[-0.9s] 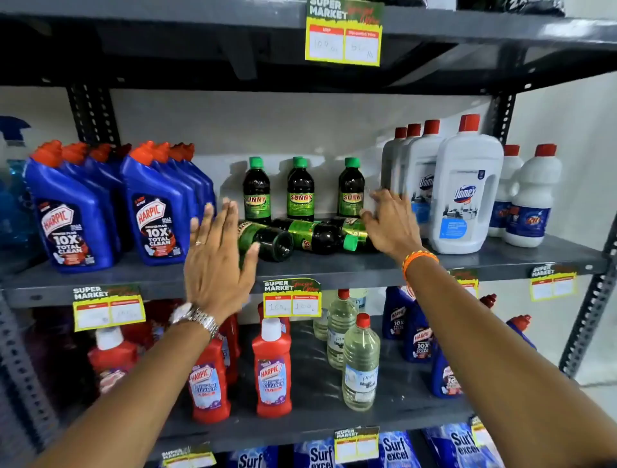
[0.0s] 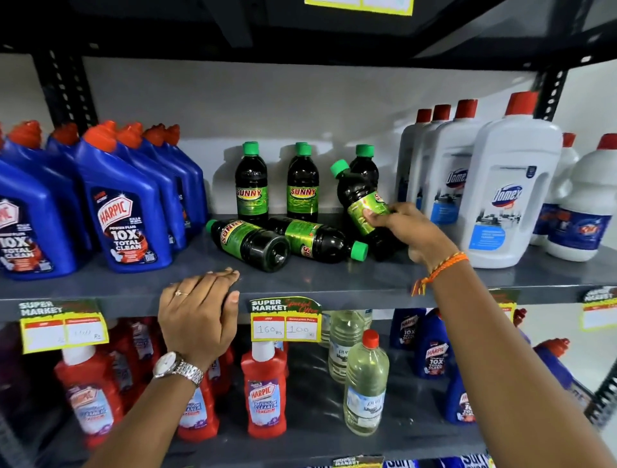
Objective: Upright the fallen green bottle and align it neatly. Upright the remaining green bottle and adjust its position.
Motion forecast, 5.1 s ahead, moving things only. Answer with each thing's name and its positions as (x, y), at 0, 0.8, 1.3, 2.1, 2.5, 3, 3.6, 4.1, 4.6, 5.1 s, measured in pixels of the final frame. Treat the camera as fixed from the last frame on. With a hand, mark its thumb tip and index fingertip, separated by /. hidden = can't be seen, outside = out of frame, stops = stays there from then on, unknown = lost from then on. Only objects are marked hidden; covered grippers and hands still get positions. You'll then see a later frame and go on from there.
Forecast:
dark Sunny bottle with green cap: (367, 209) (381, 207) (385, 209) (380, 211) stops
dark Sunny bottle with green cap: (314, 240) (314, 240) (314, 240) (312, 240) (324, 227) (314, 210) (314, 211) (301, 212) stops
dark Sunny bottle with green cap: (248, 242) (248, 242) (248, 242) (248, 242) (248, 242) (248, 242) (248, 242) (248, 242) (239, 247) (227, 207)
left hand: (228, 284)/(230, 271) (228, 284)/(227, 270) (228, 283)/(225, 274) (228, 283)/(228, 274) (228, 284)/(225, 276) (228, 285)/(227, 271) (227, 286)/(225, 274) (212, 301)/(204, 276) (211, 308)/(203, 279) (214, 308)/(203, 282)
right hand: (361, 213)/(376, 215) (367, 243)/(383, 219) (367, 243)/(393, 223) (345, 250)/(362, 240) (368, 211)/(364, 198) (305, 156)/(310, 154) (300, 183)/(315, 163) (236, 214)/(257, 189) (215, 249)/(246, 235) (212, 237)/(246, 212)

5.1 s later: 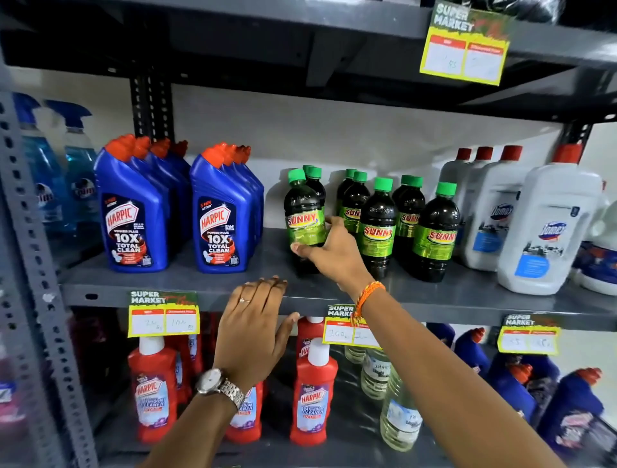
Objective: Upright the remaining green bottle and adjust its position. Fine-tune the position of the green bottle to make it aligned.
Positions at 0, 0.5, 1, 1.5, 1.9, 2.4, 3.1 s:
dark Sunny bottle with green cap: (305, 222) (307, 226) (307, 225) (315, 227) stops
left hand: (293, 310)/(280, 286) (294, 305)/(279, 288) (317, 264)/(301, 246) (325, 274)/(301, 246) (324, 274)/(302, 246) (323, 274)/(300, 245) (307, 306)/(296, 287)
right hand: (291, 247)/(318, 227) (299, 268)/(324, 236) (355, 270)/(384, 248) (364, 270)/(374, 248) (362, 268)/(380, 248) (361, 271)/(381, 251) (414, 262)/(440, 251)

